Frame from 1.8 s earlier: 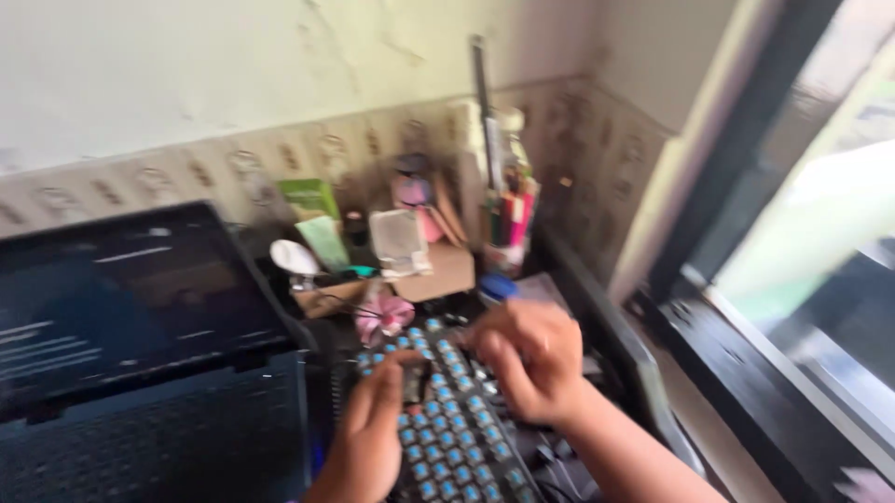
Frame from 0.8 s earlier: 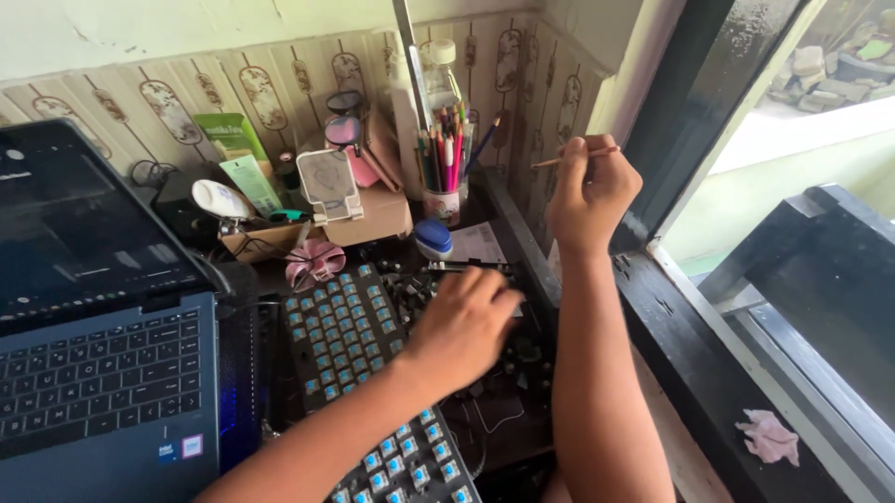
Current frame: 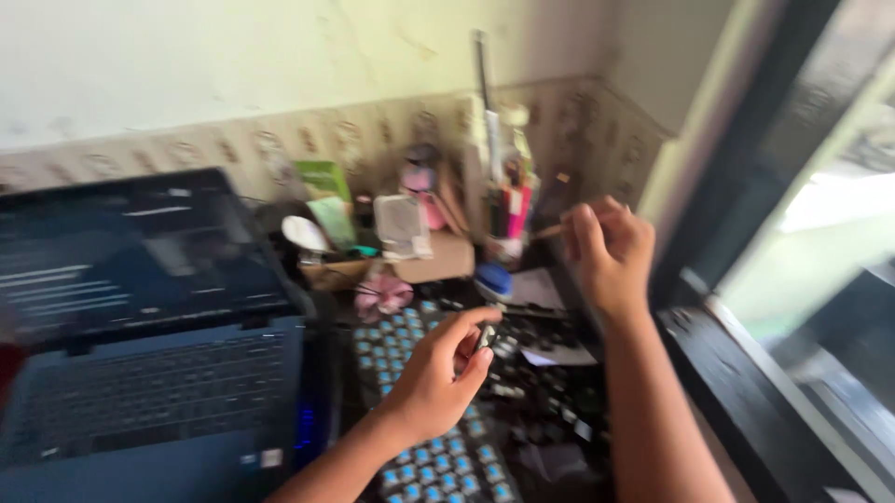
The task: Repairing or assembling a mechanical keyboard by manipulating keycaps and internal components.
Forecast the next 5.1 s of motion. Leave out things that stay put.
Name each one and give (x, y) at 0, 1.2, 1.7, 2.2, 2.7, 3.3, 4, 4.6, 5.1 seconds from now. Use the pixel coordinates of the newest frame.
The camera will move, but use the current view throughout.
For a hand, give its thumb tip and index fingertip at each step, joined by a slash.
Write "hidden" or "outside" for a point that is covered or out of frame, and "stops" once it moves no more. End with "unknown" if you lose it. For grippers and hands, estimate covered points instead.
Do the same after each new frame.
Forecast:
thin pink brush: (566, 226) (446, 317) (438, 330) (428, 339) (429, 345) (438, 344) (443, 333) (437, 345) (445, 349)
long black keycap: (482, 340) (384, 330) (391, 336) (389, 333) (391, 338) (398, 351) stops
left hand: (490, 357)/(496, 315) (394, 366)/(402, 299) (396, 371)/(406, 305) (397, 368)/(404, 302) (393, 371)/(409, 306) (402, 388)/(414, 324) (403, 391)/(417, 335) (402, 393)/(415, 334) (392, 369)/(414, 331)
right hand: (586, 205)/(572, 227) (444, 320)/(430, 313) (431, 338)/(419, 334) (427, 346)/(408, 332) (422, 361)/(405, 344) (427, 347)/(423, 344) (436, 335)/(432, 337) (428, 349)/(422, 347) (433, 354)/(424, 353)

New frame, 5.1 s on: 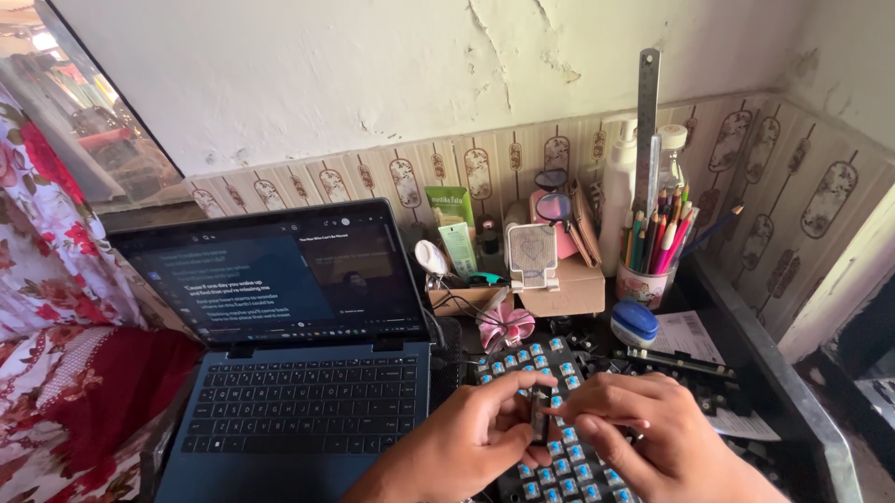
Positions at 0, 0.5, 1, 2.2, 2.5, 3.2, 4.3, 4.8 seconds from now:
right hand: (585, 423)/(573, 418) (589, 432)/(579, 423) (584, 431)/(569, 422) (583, 430)/(577, 430) (585, 431)/(586, 431) (586, 406)/(580, 403) (583, 435)/(577, 432) (585, 422)/(576, 418)

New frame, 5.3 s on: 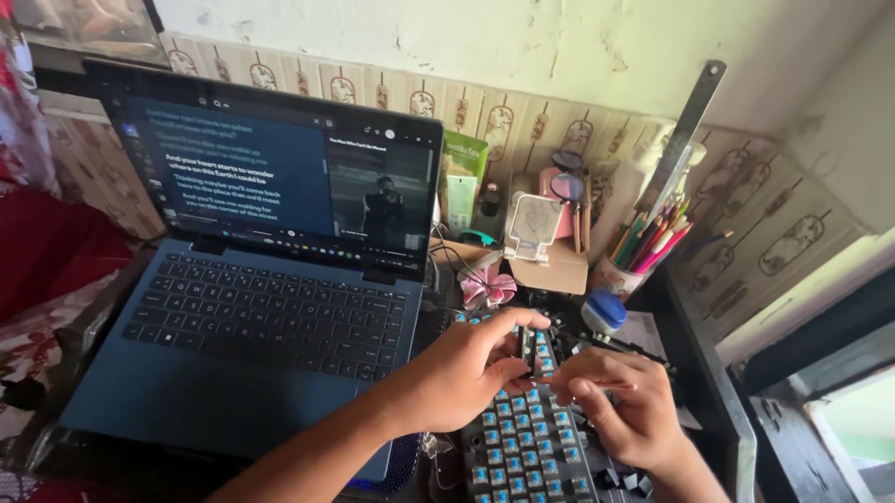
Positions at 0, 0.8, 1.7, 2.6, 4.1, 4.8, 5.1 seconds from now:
thin pink brush: (582, 383) (592, 364) (732, 302) (733, 300) (537, 368) (536, 361) (565, 362)
left hand: (523, 362)/(545, 328) (529, 385)/(563, 340) (622, 418)/(650, 404) (633, 461)/(616, 432) (515, 365)/(518, 335) (521, 360)/(518, 332) (513, 361)/(515, 336)
right hand: (573, 383)/(563, 382) (594, 363)/(577, 363) (747, 282)/(729, 298) (740, 282)/(725, 298) (559, 390)/(561, 377) (559, 378)/(557, 366) (566, 364)/(564, 357)

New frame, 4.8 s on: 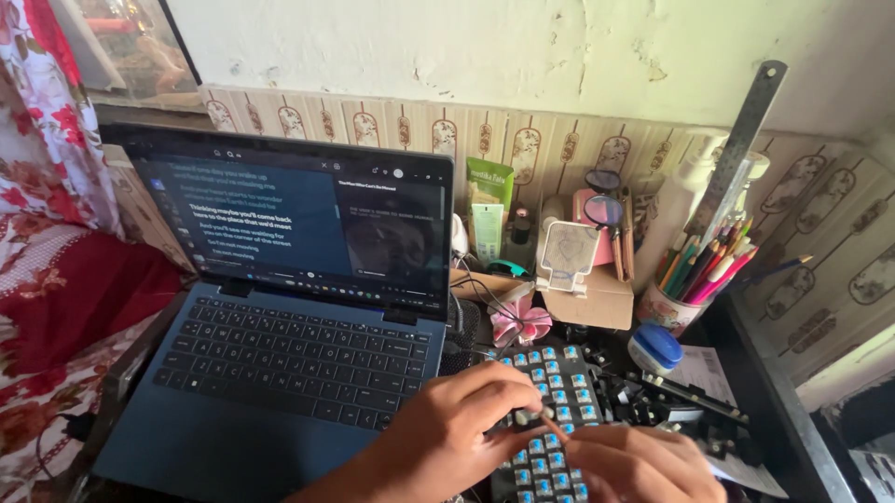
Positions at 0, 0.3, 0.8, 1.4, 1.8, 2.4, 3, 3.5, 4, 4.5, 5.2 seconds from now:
thin pink brush: (559, 433) (595, 433) (594, 456) (610, 445) (577, 464) (573, 456) (609, 445) (575, 462) (578, 469) (570, 468) (570, 458)
left hand: (540, 435)/(534, 404) (532, 434)/(532, 406) (535, 445)/(540, 418) (538, 439)/(532, 413) (534, 445)/(536, 413) (535, 443)/(534, 415) (543, 445)/(534, 418) (533, 449)/(536, 418) (536, 452)/(539, 419) (527, 456)/(539, 418) (538, 456)/(540, 424)
right hand: (588, 454)/(584, 441) (596, 435)/(593, 428) (596, 451)/(598, 449) (606, 434)/(599, 433) (583, 471)/(578, 459) (590, 475)/(581, 461) (612, 447)/(605, 446) (591, 479)/(583, 461) (581, 482)/(577, 464) (573, 483)/(571, 467) (585, 473)/(586, 459)

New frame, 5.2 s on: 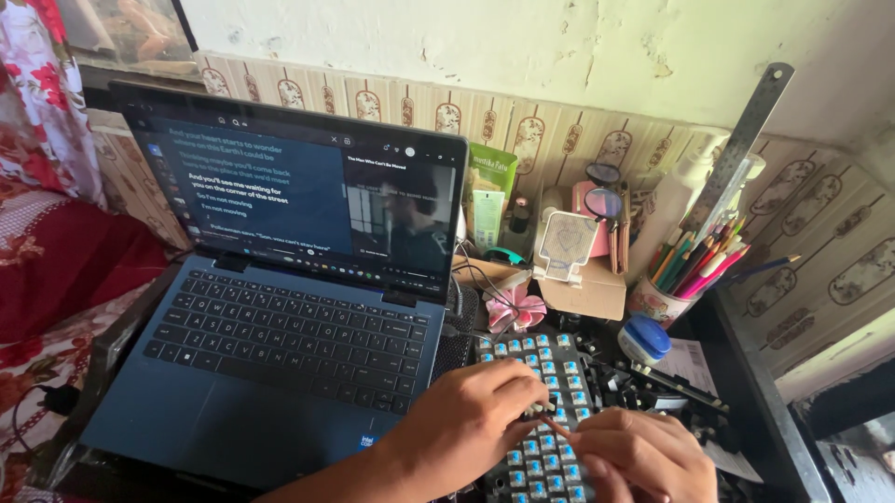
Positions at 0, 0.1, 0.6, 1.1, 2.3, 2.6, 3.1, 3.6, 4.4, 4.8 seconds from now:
thin pink brush: (568, 436) (562, 441) (562, 442) (563, 442) (596, 446) (602, 441) (602, 448) (612, 457) (637, 423) (793, 312)
wide black keycap: (538, 409) (539, 409) (541, 412) (543, 413) (544, 413) (543, 414) (543, 415) (545, 417) (544, 420) (577, 423)
left hand: (537, 432)/(541, 402) (534, 434)/(541, 401) (535, 432)/(544, 405) (524, 426)/(546, 404) (538, 434)/(548, 402) (542, 435)/(546, 404) (539, 435)/(546, 404) (540, 437)/(548, 405) (549, 442)/(545, 416) (579, 439)/(566, 410)
right hand: (582, 450)/(584, 437) (576, 456)/(578, 448) (575, 454)/(577, 446) (580, 462)/(578, 452) (607, 446)/(609, 443) (610, 441)/(615, 442) (605, 442)/(610, 443) (604, 451)/(608, 449) (631, 422)/(622, 428) (784, 295)/(762, 303)

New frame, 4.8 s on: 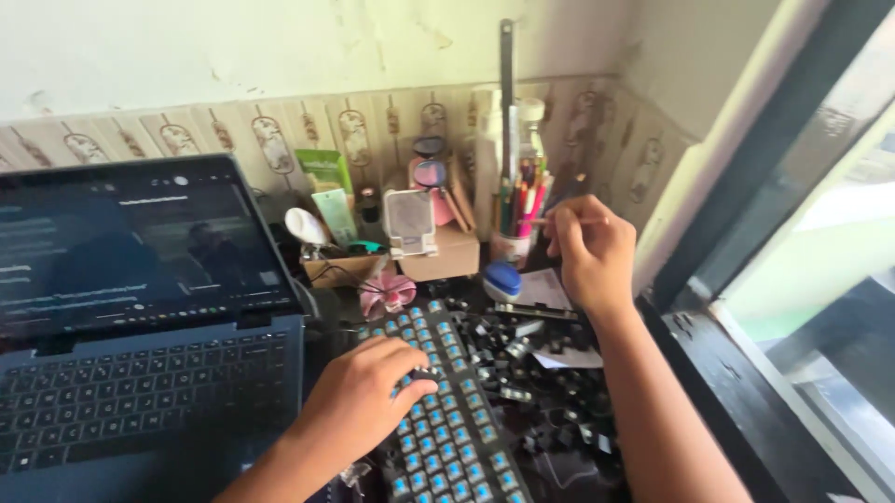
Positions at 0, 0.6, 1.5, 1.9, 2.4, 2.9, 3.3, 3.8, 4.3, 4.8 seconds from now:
thin pink brush: (571, 221) (582, 237) (589, 237) (591, 235) (588, 235) (585, 238) (581, 240) (481, 310) (416, 380) (411, 376)
wide black keycap: (425, 373) hidden hidden hidden hidden (511, 325) (511, 325) hidden hidden hidden
small black keycap: hidden hidden hidden hidden hidden hidden (503, 385) (422, 336) (366, 339) (388, 355)
black spacebar keycap: (538, 310) (538, 310) (535, 301) (533, 297) (520, 301) stops
left hand: (433, 386)/(417, 365) (558, 350)/(570, 337) (532, 359)/(549, 346) (526, 390)/(534, 354) (520, 363)/(518, 353) (501, 437)/(506, 415) (507, 409)/(505, 389) (412, 356)/(430, 315) (349, 328)/(389, 345) (372, 349)/(402, 376)
right hand: (560, 209)/(549, 220) (574, 224)/(575, 246) (583, 220)/(585, 243) (586, 219)/(584, 241) (583, 220)/(580, 240) (577, 225)/(579, 246) (573, 227)/(574, 250) (485, 304)/(475, 319) (443, 393)/(435, 378) (425, 386)/(418, 374)

